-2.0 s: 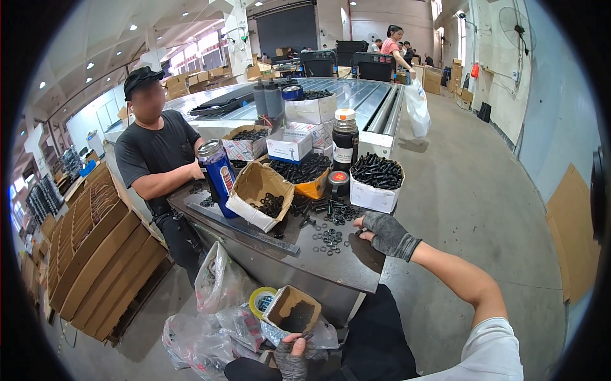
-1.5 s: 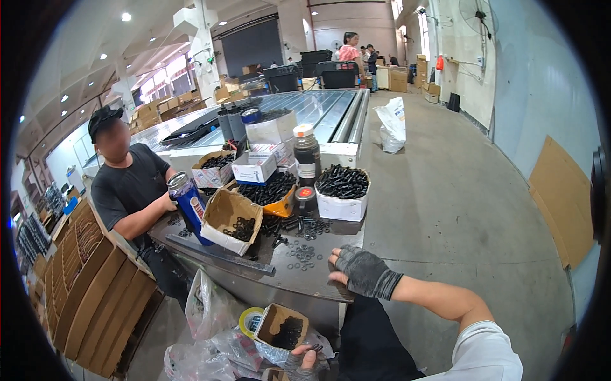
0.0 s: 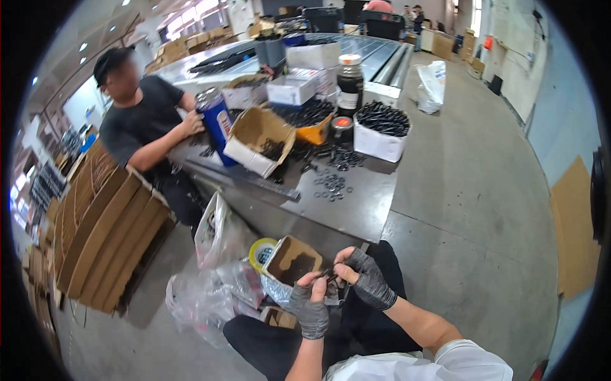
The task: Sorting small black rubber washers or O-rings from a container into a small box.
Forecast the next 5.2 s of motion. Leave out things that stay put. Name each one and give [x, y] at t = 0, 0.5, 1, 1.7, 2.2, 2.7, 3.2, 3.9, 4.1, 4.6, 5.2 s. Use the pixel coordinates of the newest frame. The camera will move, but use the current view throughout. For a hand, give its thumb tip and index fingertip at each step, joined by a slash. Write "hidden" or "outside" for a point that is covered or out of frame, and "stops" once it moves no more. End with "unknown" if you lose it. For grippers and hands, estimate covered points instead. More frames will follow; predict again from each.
bunch of black bolts: [329, 274] [324, 281] [335, 286] [329, 293] [333, 287] [338, 288] [338, 290] [320, 291] [324, 290] [320, 288] [320, 287]
left hand: [322, 279]/[319, 274] [317, 284]/[318, 279] [325, 284]/[331, 283] [318, 288]/[321, 286] [321, 284]/[323, 282] [327, 283]/[330, 281] [326, 285]/[331, 284] [309, 289]/[315, 287] [312, 287]/[318, 285] [311, 284]/[319, 288] [309, 283]/[317, 286]
right hand: [337, 268]/[337, 263] [329, 276]/[332, 272] [331, 272]/[328, 273] [351, 198]/[347, 187] [361, 250]/[359, 236] [336, 278]/[330, 271] [336, 281]/[330, 273] [343, 182]/[336, 178] [337, 188]/[331, 183] [330, 198]/[326, 192] [327, 197]/[326, 191]

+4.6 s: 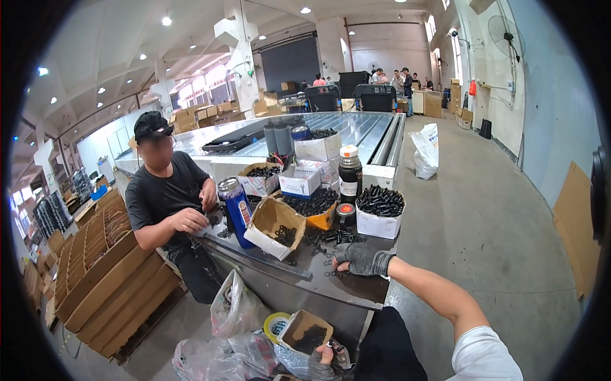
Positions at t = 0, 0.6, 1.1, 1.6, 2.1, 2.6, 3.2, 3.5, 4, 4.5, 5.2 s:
bunch of black bolts: [334, 347] [334, 345] [327, 333] [331, 332] [332, 330] [332, 330] [322, 331] [319, 333] [324, 334] [322, 330] [315, 333]
left hand: [326, 343]/[334, 347] [324, 342]/[331, 345] [319, 332]/[324, 329] [319, 333]/[326, 329] [321, 332]/[327, 329] [328, 336]/[328, 332] [311, 332]/[321, 330] [309, 336]/[315, 335] [313, 336]/[316, 334] [313, 335]/[317, 331] [308, 337]/[314, 333]
right hand: [341, 270]/[337, 265] [338, 270]/[337, 264] [341, 289]/[339, 288] [338, 327]/[335, 326] [338, 314]/[337, 314] [328, 319]/[329, 320] [328, 323]/[328, 322] [345, 283]/[345, 281] [337, 268]/[336, 261] [334, 278]/[333, 272] [324, 330]/[321, 328]

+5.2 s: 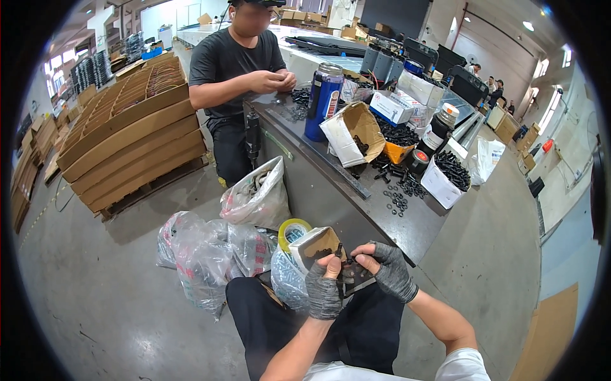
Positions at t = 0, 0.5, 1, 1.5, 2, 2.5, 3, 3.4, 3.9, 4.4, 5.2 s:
bunch of black bolts: [345, 258] [343, 255] hidden hidden hidden [460, 190] [447, 200] [434, 209] [416, 221] hidden hidden
left hand: [334, 259]/[340, 258] [337, 260]/[339, 257] [350, 263]/[350, 242] [364, 256]/[364, 247] [390, 263]/[390, 255] [359, 269]/[360, 265] [315, 288]/[316, 286] [305, 291]/[305, 291] [300, 289]/[303, 295] [308, 290]/[304, 286] [307, 287]/[306, 284]
right hand: [359, 259]/[355, 256] [353, 259]/[350, 246] [354, 261]/[343, 252] [376, 254]/[374, 244] [394, 268]/[388, 260] [463, 194]/[463, 189] [378, 143]/[376, 138] [422, 120]/[418, 114] [429, 227]/[424, 220] [323, 262]/[317, 253] [321, 280]/[315, 270]

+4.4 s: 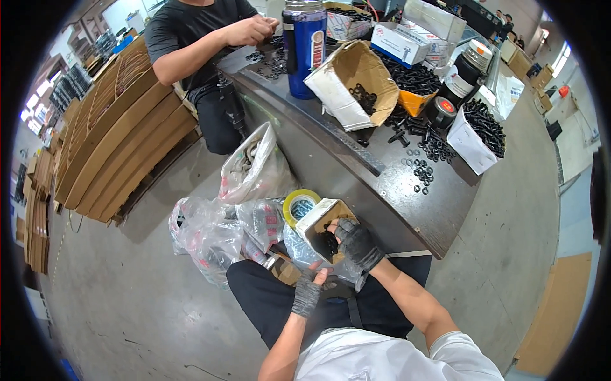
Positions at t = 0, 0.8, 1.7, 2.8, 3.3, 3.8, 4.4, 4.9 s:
left hand: [324, 270]/[320, 261] [323, 265]/[323, 258] [375, 248]/[376, 242] [401, 196]/[401, 191] [396, 198]/[398, 192] [403, 156]/[412, 141] [400, 145]/[390, 129] [394, 139]/[396, 132]
right hand: [337, 236]/[330, 228] [336, 260]/[329, 250] [409, 193]/[409, 180] [409, 193]/[404, 183] [407, 226]/[412, 204] [410, 242]/[408, 226] [404, 241]/[403, 231] [402, 243]/[400, 226]

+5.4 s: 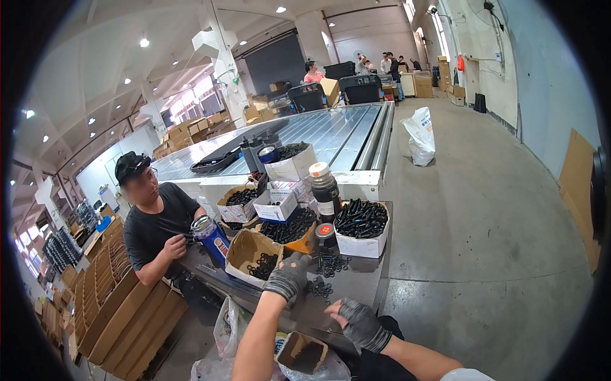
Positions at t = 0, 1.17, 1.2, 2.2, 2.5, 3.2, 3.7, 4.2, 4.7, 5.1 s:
few black bolts: hidden [334, 304] [333, 304] [335, 327] [331, 328] [319, 327] [314, 309] [315, 311] [315, 312] [326, 324]
left hand: [304, 269]/[309, 258] [327, 307]/[328, 304] [327, 307]/[329, 304] [336, 329]/[333, 322] [334, 332]/[332, 323] [315, 332]/[312, 325] [310, 314]/[307, 306] [311, 314]/[311, 307] [312, 315]/[313, 308] [325, 329]/[324, 321]
right hand: [333, 318]/[329, 312] [340, 302]/[336, 298] [339, 301]/[335, 297] [342, 324]/[339, 318] [337, 327]/[333, 321] [336, 287]/[334, 283] [330, 294]/[328, 297] [326, 303]/[323, 306] [325, 308]/[322, 307] [334, 325]/[330, 321]

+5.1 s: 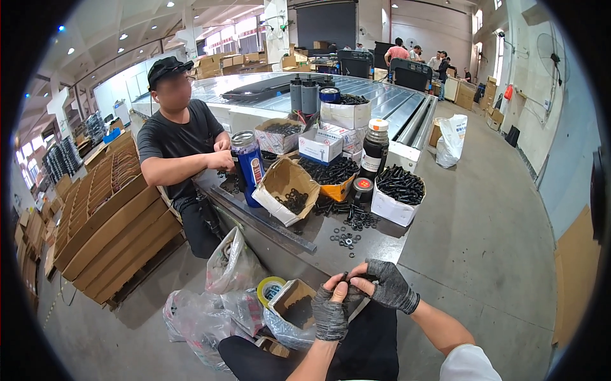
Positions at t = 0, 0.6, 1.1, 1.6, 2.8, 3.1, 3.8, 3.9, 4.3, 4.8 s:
few black bolts: [345, 277] [322, 337] hidden hidden hidden hidden hidden hidden hidden hidden
left hand: [342, 283]/[340, 275] [322, 340]/[321, 332] [305, 337]/[308, 333] [302, 331]/[305, 329] [314, 309]/[316, 304] [330, 319]/[332, 317] [329, 327]/[332, 324] [328, 327]/[331, 323] [318, 273]/[330, 272] [324, 286]/[328, 282]
right hand: [356, 280]/[351, 275] [327, 335]/[323, 330] [306, 300]/[303, 296] [309, 308]/[303, 304] [348, 213]/[347, 204] [336, 211]/[333, 209] [335, 207]/[337, 206] [339, 203]/[341, 202] [339, 269]/[338, 263] [340, 287]/[339, 278]

